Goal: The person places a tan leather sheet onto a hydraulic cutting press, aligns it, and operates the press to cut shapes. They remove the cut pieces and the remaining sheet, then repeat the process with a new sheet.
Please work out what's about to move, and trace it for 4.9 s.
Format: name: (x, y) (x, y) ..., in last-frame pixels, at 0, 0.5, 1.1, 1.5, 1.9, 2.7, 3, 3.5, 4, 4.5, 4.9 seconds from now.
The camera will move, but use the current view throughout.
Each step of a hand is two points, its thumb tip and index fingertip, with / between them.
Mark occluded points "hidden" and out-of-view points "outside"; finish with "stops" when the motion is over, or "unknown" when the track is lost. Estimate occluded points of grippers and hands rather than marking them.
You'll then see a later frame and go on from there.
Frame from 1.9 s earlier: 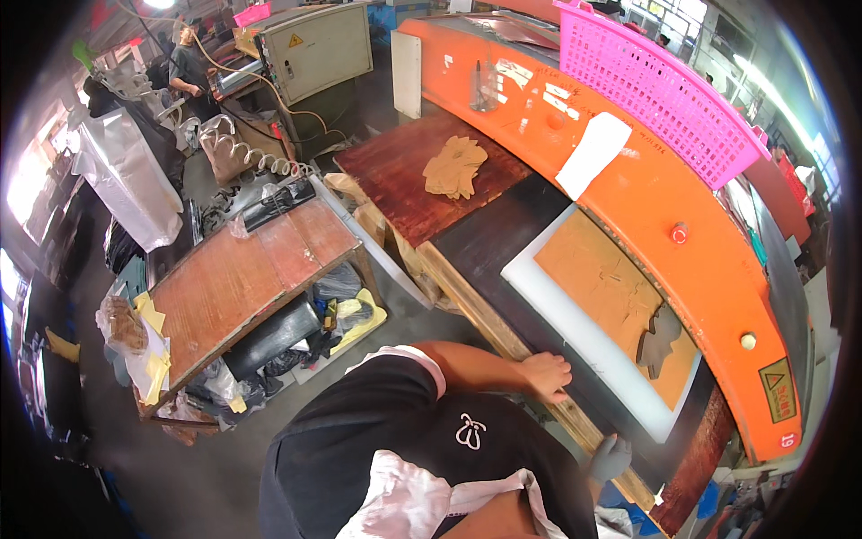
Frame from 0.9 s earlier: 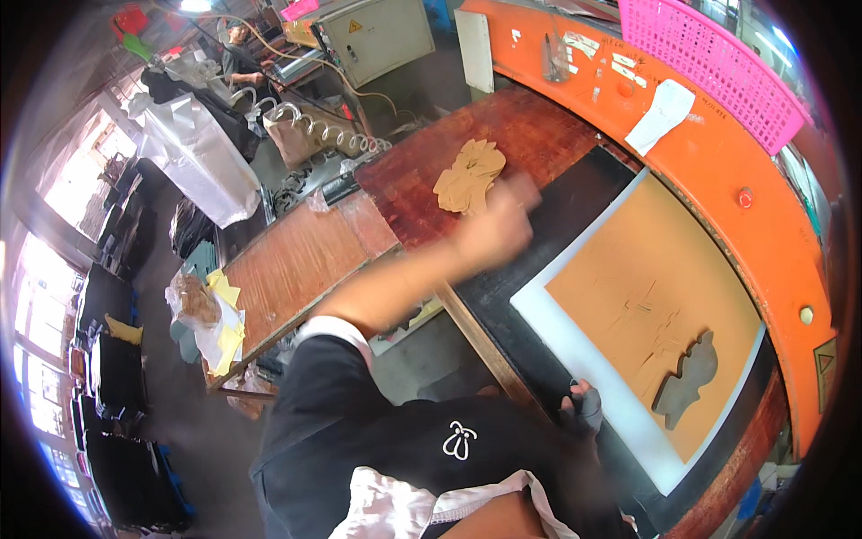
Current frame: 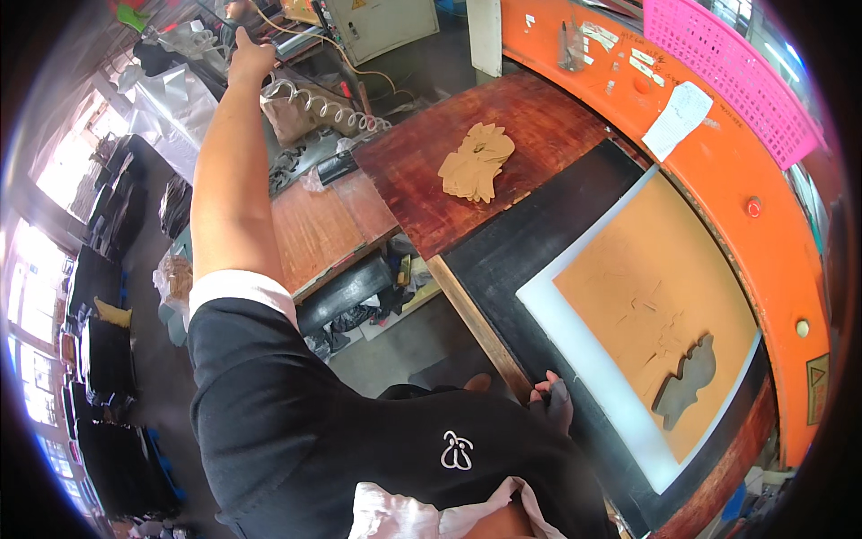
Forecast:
grey metal cutting die: (686, 381) (686, 381) (686, 381) (685, 373) (718, 397) (704, 401) (705, 399) (703, 401) (708, 404) stops
left hand: (266, 44)/(235, 29) (424, 65)/(412, 37) (613, 382)/(636, 366) (613, 382)/(636, 366) (611, 381)/(634, 364) (626, 435)/(652, 423) (626, 435)/(651, 422) (625, 435)/(652, 424) (643, 422)/(666, 409) (713, 349)/(716, 332) (722, 352)/(719, 345)
right hand: (534, 395)/(549, 377) (568, 411)/(582, 396) (630, 441)/(654, 441) (644, 391)/(677, 397) (693, 421)/(697, 419) (665, 422)/(691, 423) (663, 422)/(691, 423) (662, 423)/(688, 424) (664, 423)/(691, 425) (660, 430)/(692, 432) (663, 431)/(694, 431)

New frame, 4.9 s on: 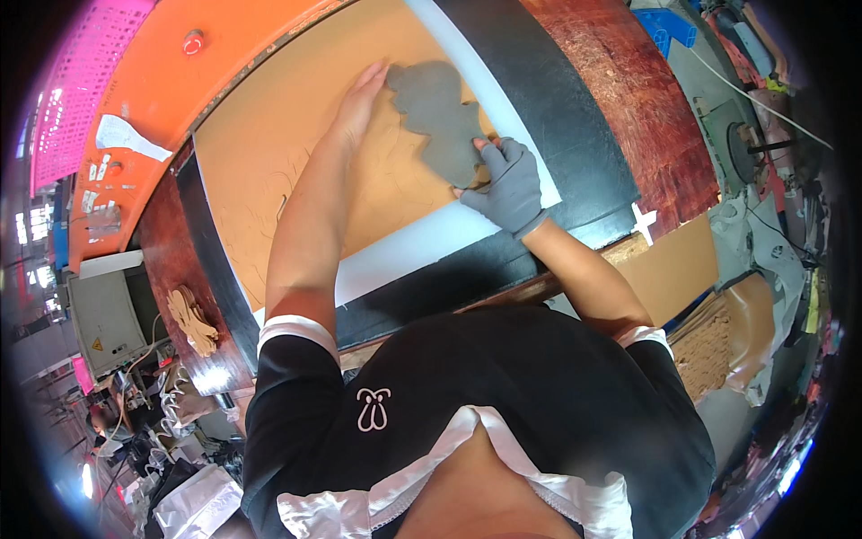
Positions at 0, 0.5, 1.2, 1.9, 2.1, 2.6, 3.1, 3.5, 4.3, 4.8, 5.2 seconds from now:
grey metal cutting die: (438, 119) (443, 116) (441, 112) (455, 101) (462, 104) stops
wooden sliding press table with black mat: (444, 279) (444, 279) (444, 279) (444, 279) (444, 279) (423, 254) (405, 207) (386, 161) (388, 188) (396, 232) (422, 315)
left hand: (382, 72)/(384, 64) (386, 65)/(384, 60) (379, 61)/(381, 59) (381, 77)/(365, 61) (380, 187)/(368, 156) (380, 315)/(380, 306) (387, 265)/(384, 262) (375, 231)/(365, 240) (381, 257)/(368, 260) (408, 313)/(396, 310) (437, 393)/(427, 391)
right hand: (462, 191)/(480, 140) (482, 189)/(508, 134) (461, 183)/(488, 136) (472, 186)/(494, 146) (516, 229)/(524, 207) (515, 251)/(523, 250) (515, 229)/(523, 230) (606, 132)/(587, 132) (508, 250)/(515, 241) (515, 311)/(523, 305) (521, 370)/(546, 367)

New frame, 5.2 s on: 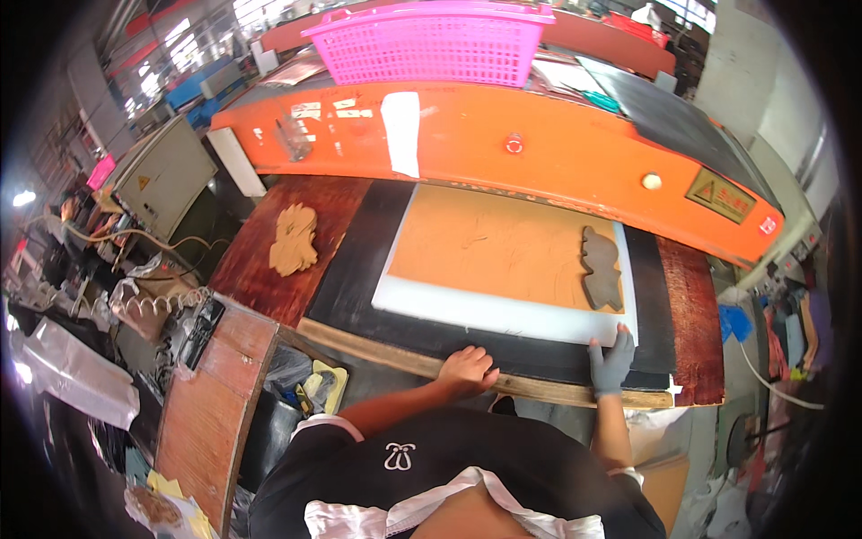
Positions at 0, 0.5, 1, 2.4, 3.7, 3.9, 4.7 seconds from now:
grey metal cutting die: (601, 268) (601, 334) (648, 353) (683, 381) stops
large tan leather sheet: (496, 245) (498, 291) (505, 313) (492, 327) (508, 293) (508, 292) (499, 294)
wooden sliding press table with black mat: (478, 350) (462, 437) stops
small bunch of tan leather cutouts: hidden hidden hidden hidden (410, 324) (432, 301) (445, 307)
left hand: (495, 371)/(483, 369) (518, 389)/(523, 363) (516, 416)/(522, 384) (341, 359)/(339, 352) (382, 330)/(394, 336) (366, 333)/(374, 340) (389, 324)/(392, 333)
right hand: (593, 342)/(618, 327) (579, 376)/(612, 355) (638, 395)/(648, 382) (631, 425)/(632, 419) (407, 332)/(411, 326) (450, 314)/(441, 314) (471, 308)/(460, 308)

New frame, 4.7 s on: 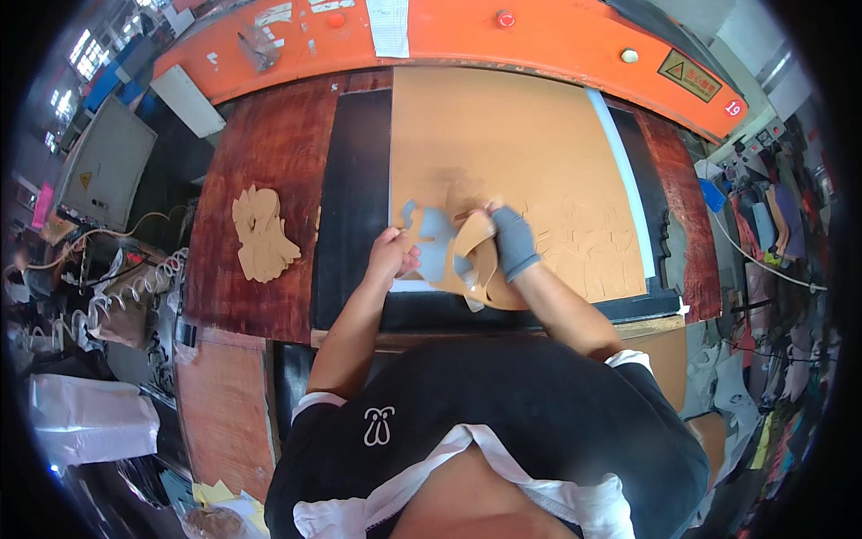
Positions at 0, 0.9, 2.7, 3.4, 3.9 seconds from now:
large tan leather sheet: (512, 182) (513, 190) (500, 162) (516, 186) (515, 182)
small bunch of tan leather cutouts: (467, 206) (481, 223) (526, 200) (538, 219) (543, 216)
left hand: (406, 232)/(411, 240) (455, 228)/(444, 226) (463, 243)/(459, 215) (503, 232)/(491, 227) (504, 229)/(503, 232)
right hand: (495, 203)/(483, 204) (488, 245)/(486, 243) (550, 217)/(538, 221) (543, 235)/(545, 243) (522, 244)/(531, 239)

